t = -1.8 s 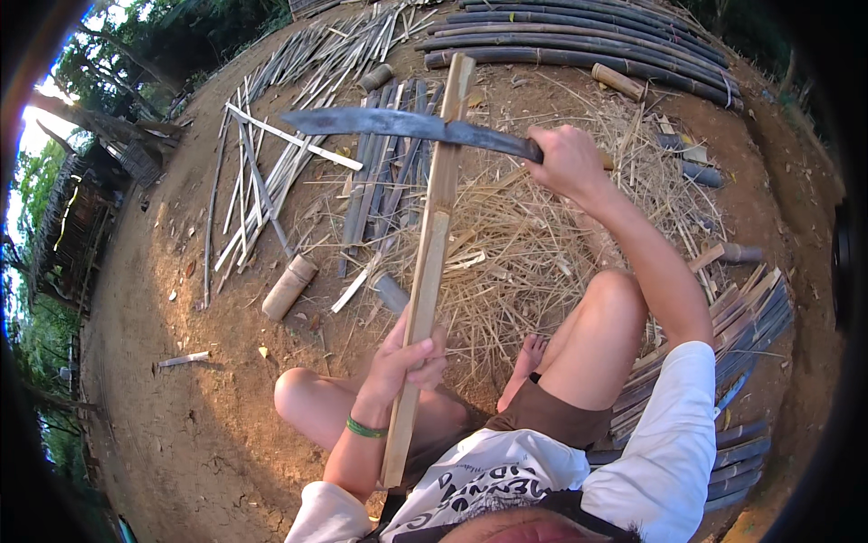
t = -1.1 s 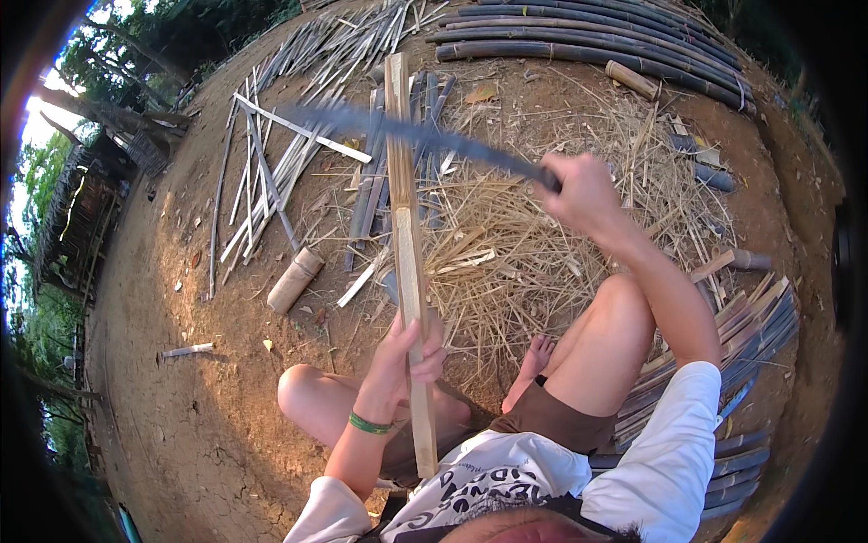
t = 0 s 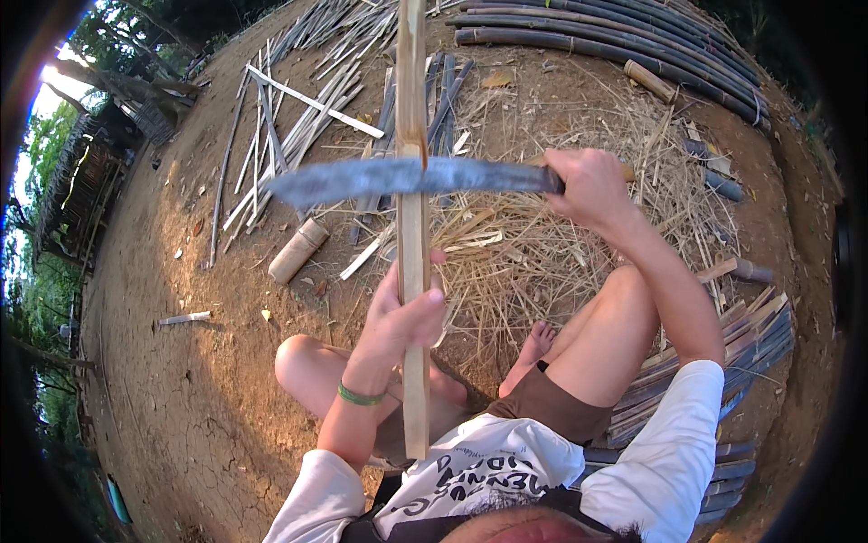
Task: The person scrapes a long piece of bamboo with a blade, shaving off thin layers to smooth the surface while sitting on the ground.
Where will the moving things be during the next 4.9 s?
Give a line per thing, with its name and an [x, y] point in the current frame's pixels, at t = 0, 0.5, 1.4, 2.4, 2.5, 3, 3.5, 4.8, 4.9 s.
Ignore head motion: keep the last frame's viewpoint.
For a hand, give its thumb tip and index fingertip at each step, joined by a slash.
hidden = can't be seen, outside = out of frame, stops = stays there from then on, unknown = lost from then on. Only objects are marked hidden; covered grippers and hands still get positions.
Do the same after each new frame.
machete with wooden handle: [448, 175] [465, 118] [567, 45] [452, 183] [465, 142] [574, 61] [454, 138] [419, 315] [344, 288]
bamboo slat with pale inner face: [412, 217] [444, 230] [435, 218] [456, 217] [460, 223] [378, 161] [277, 169] [329, 282] [329, 282]
left hand: [440, 292]/[439, 255] [452, 333]/[456, 304] [429, 355]/[442, 333] [447, 319]/[451, 287] [445, 333]/[450, 300] [420, 254]/[423, 218] [375, 187]/[358, 154] [221, 292]/[275, 282] [217, 294]/[273, 286]
right hand: [550, 180]/[552, 172] [563, 163]/[571, 157] [589, 105]/[604, 125] [551, 190]/[559, 183] [568, 160]/[574, 157] [557, 127]/[570, 150] [454, 213]/[448, 214] [402, 311]/[415, 329] [385, 327]/[398, 342]

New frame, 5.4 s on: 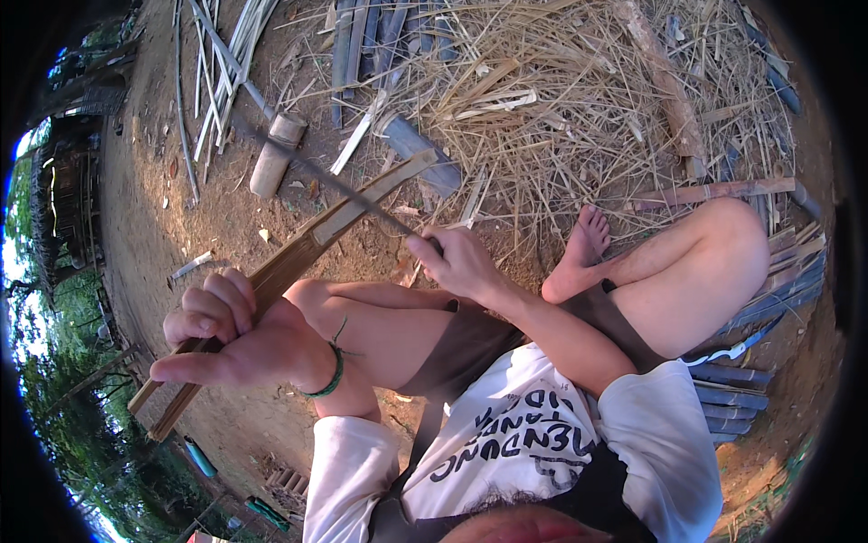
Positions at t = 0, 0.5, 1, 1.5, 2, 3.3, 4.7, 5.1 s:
machete with wooden handle: [355, 197] [449, 228] [476, 219] [491, 242] [343, 203] [471, 234] [471, 229] [458, 234]
bamboo slat with pale inner face: [305, 247] [324, 235] [325, 237] [288, 251] [288, 287] [296, 279] [292, 261] [299, 264]
left hand: [154, 382]/[212, 327] [193, 336]/[247, 311] [188, 322]/[250, 298] [141, 346]/[191, 317] [135, 401]/[192, 365] [136, 404]/[194, 356] [157, 422]/[160, 322] [168, 437]/[170, 342]
right hand: [411, 239]/[432, 261] [432, 219]/[445, 240] [460, 208]/[476, 242] [472, 201]/[478, 236] [410, 247]/[433, 273] [461, 219]/[474, 246] [457, 222]/[467, 249] [448, 231]/[464, 256]

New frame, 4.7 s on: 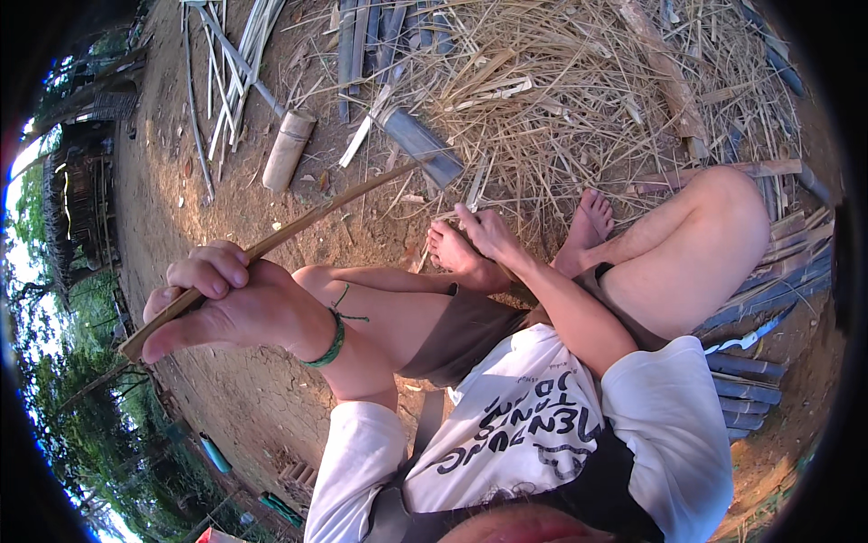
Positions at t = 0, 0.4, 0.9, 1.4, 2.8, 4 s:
machete with wooden handle: [472, 214] [458, 219] [458, 220] [454, 224] [457, 226] [480, 219]
left hand: [161, 371]/[172, 282] [169, 388]/[179, 298] [164, 377]/[175, 286] [150, 350]/[174, 266] [134, 328]/[170, 261] [122, 294]/[167, 246]
right hand: [457, 208]/[469, 236] [446, 215]/[465, 241] [459, 216]/[475, 235] [439, 219]/[452, 243] [443, 219]/[456, 244] [468, 215]/[482, 236]

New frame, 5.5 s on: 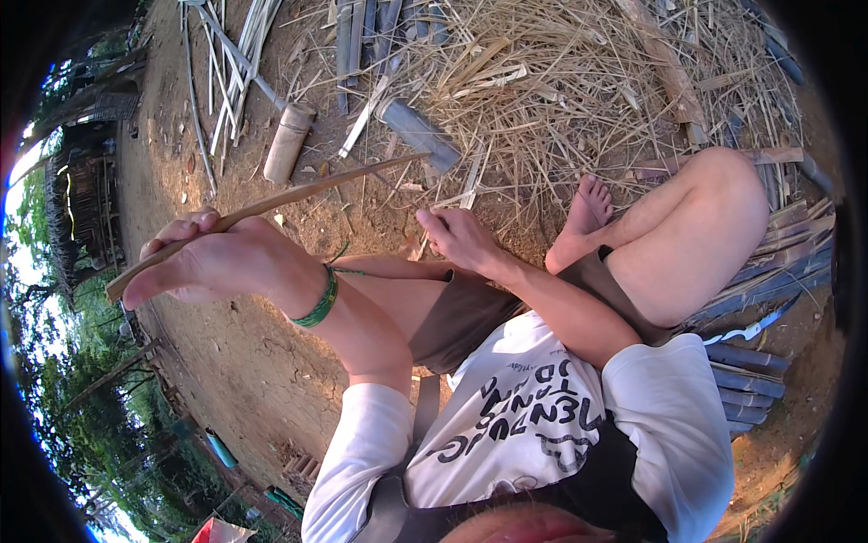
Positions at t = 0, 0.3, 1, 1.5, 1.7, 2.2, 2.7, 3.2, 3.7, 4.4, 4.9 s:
machete with wooden handle: [437, 220] [488, 225] [487, 218] [499, 228] [458, 198] [473, 197] [481, 194] [479, 196] [468, 145] [500, 175] [500, 175]
bamboo slat with pale inner face: [274, 202] [272, 204] [272, 200] [282, 187] [287, 179] [287, 176] [292, 164] [294, 159] [260, 165] [337, 171] [799, 176]
left hand: [126, 320]/[164, 242] [126, 321]/[165, 244] [131, 331]/[176, 257] [133, 309]/[185, 241] [130, 304]/[182, 237] [127, 302]/[182, 236] [143, 256]/[197, 209] [140, 247]/[193, 205] [124, 224]/[147, 204] [372, 448]/[372, 360] [484, 212]/[511, 131]
right hand: [428, 211]/[443, 239] [464, 202]/[480, 236] [460, 191]/[473, 218] [474, 191]/[485, 224] [448, 192]/[462, 214] [453, 189]/[466, 213] [463, 182]/[476, 211] [470, 184]/[481, 212] [488, 178]/[504, 190] [387, 105]/[358, 104] unknown

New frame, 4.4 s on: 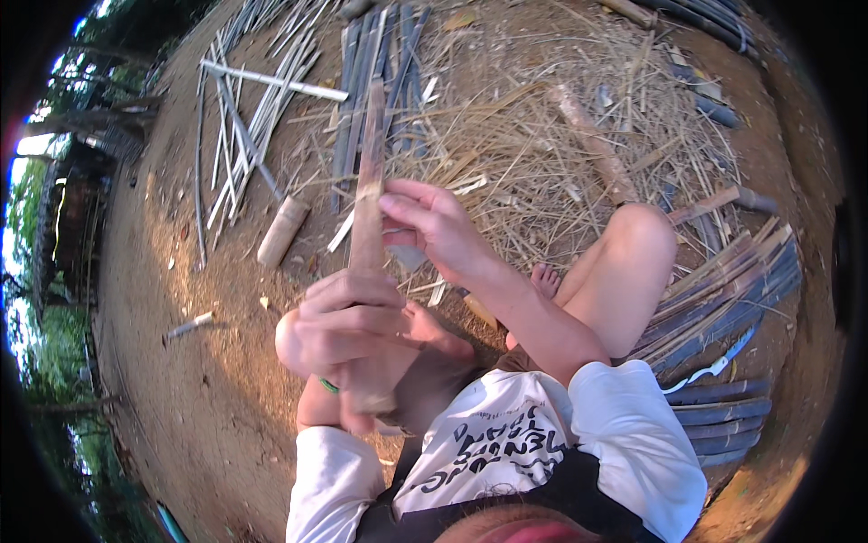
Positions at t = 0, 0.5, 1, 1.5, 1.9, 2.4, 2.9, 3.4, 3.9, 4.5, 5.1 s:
bamboo slat with pale inner face: [368, 224] [696, 198] [740, 281] [709, 327] [674, 257] [671, 249] [677, 269] [675, 276] [675, 276] [685, 277] [722, 289]
left hand: [372, 410]/[380, 339] [453, 259]/[468, 206] [393, 195]/[399, 171] [396, 211]/[401, 189] [392, 218]/[398, 197] [400, 230]/[409, 208] [396, 237]/[406, 216] [395, 237]/[404, 216] [392, 238]/[400, 219] [386, 242]/[395, 221] [394, 242]/[403, 222]
right hand: [395, 193]/[373, 192] [762, 170]/[760, 135] [701, 360]/[717, 355] [756, 330]/[759, 318] [665, 272]/[681, 274] [636, 251]/[642, 265] [678, 273]/[685, 275] [689, 317]/[693, 319] [683, 301]/[696, 296] [650, 281]/[666, 281] [676, 310]/[689, 304]

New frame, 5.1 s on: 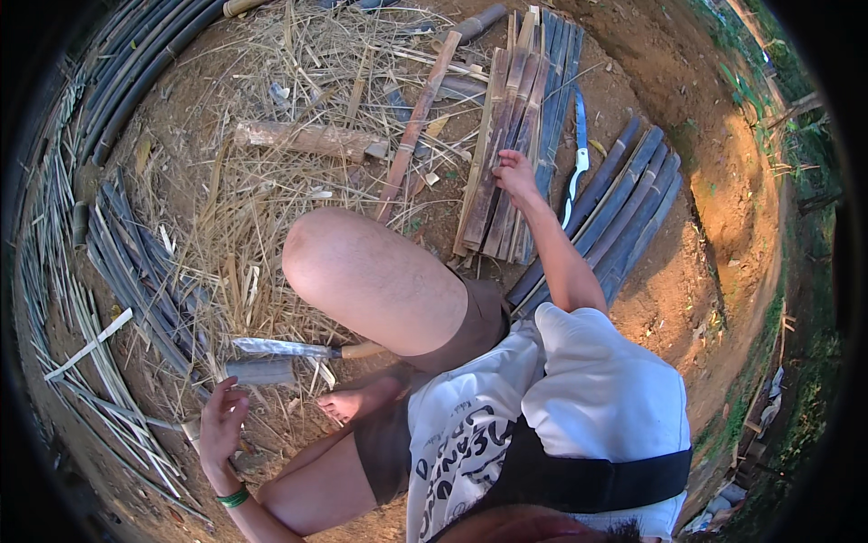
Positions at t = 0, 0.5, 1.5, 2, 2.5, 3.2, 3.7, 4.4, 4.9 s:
machete with wooden handle: [304, 350] [304, 350] [304, 350] [304, 350] [304, 350] [294, 341] [199, 363] [180, 466] [175, 509]
reddish-brown bamboo slat: [416, 122] [416, 122] [438, 101] [204, 70] [141, 491] [154, 444] [160, 461] [195, 482] [202, 478]
left hand: [245, 402]/[235, 380] [246, 404]/[235, 383] [250, 402]/[236, 382] [60, 425]/[50, 395] unknown
right hand: [494, 171]/[499, 154] [506, 167]/[510, 157] [427, 131]/[439, 125] [241, 85]/[234, 60] [185, 404]/[165, 401] [336, 353]/[333, 337] [259, 402]/[261, 399] [269, 489]/[287, 485] [260, 488]/[276, 477]

